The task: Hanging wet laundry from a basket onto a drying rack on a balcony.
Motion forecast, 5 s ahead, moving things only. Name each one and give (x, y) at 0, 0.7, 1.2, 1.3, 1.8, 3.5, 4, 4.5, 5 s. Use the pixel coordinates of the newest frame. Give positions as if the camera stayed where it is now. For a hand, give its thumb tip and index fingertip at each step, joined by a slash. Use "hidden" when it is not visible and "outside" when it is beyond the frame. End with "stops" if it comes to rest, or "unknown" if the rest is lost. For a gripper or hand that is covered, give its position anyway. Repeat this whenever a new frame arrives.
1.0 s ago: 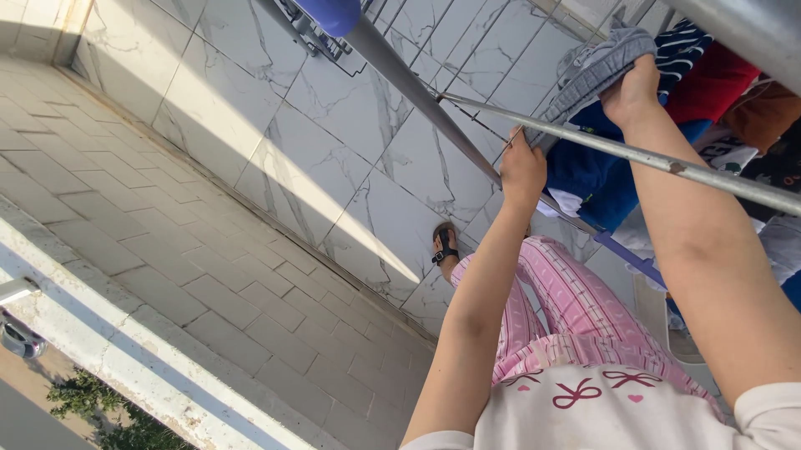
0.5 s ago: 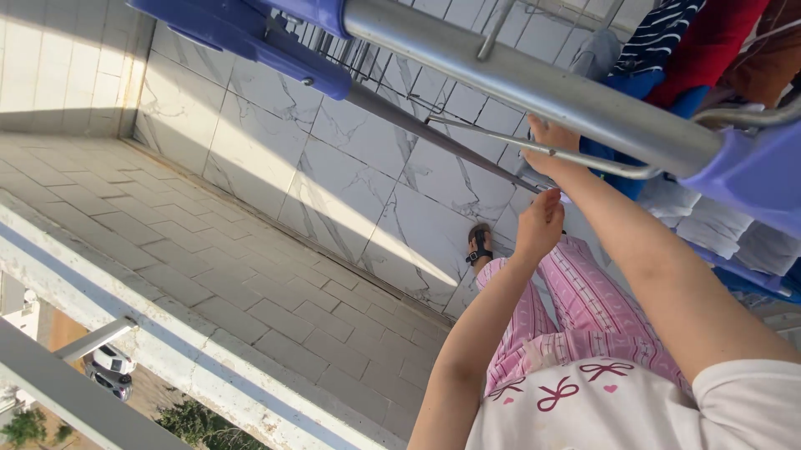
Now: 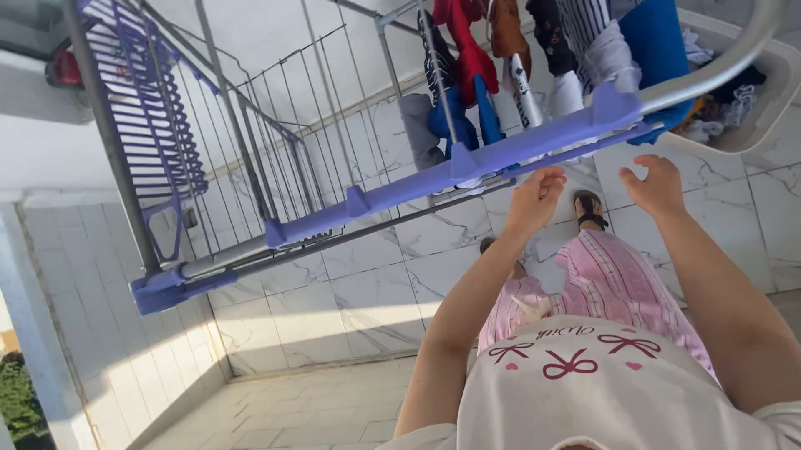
yellow-orange shirt: hidden (637, 153) (637, 153) (625, 150) (736, 140) outside (744, 197) (638, 203) (471, 173)
left hand: (559, 181)/(561, 173) (671, 208)/(675, 203) (616, 192)/(620, 188) (611, 195)/(621, 191) (648, 161)/(654, 174) (737, 39)/(762, 21) (630, 146)/(630, 133) (526, 250)/(520, 249) (478, 216)/(473, 194)
right hand: (619, 171)/(635, 163) (667, 233)/(675, 232) (583, 176)/(584, 175) (578, 173)/(578, 172) (698, 207)/(696, 190) outside outside (757, 139)/(731, 148) (541, 86)/(518, 80)

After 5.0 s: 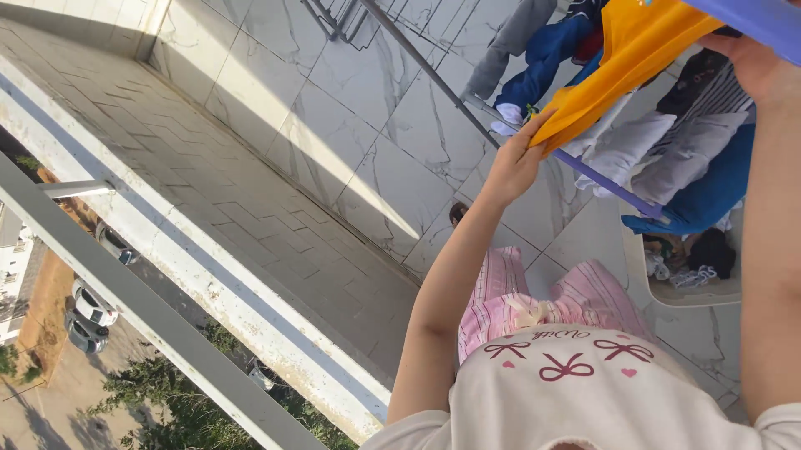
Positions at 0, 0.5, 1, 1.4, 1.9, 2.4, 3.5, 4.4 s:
yellow-orange shirt: (619, 65) (613, 6) (585, 21) outside outside outside stops
beige plastic laundry basket: (688, 250) (688, 250) (688, 250) (688, 250) (688, 250) (688, 250) (688, 250) (588, 245)
left hand: (540, 144)/(554, 110) (597, 84)/(607, 38) (580, 80)/(577, 65) (637, 59)/outside (613, 123)/(625, 69) (579, 220)/(611, 193) (557, 265)/(567, 264) (474, 205)/(482, 209)

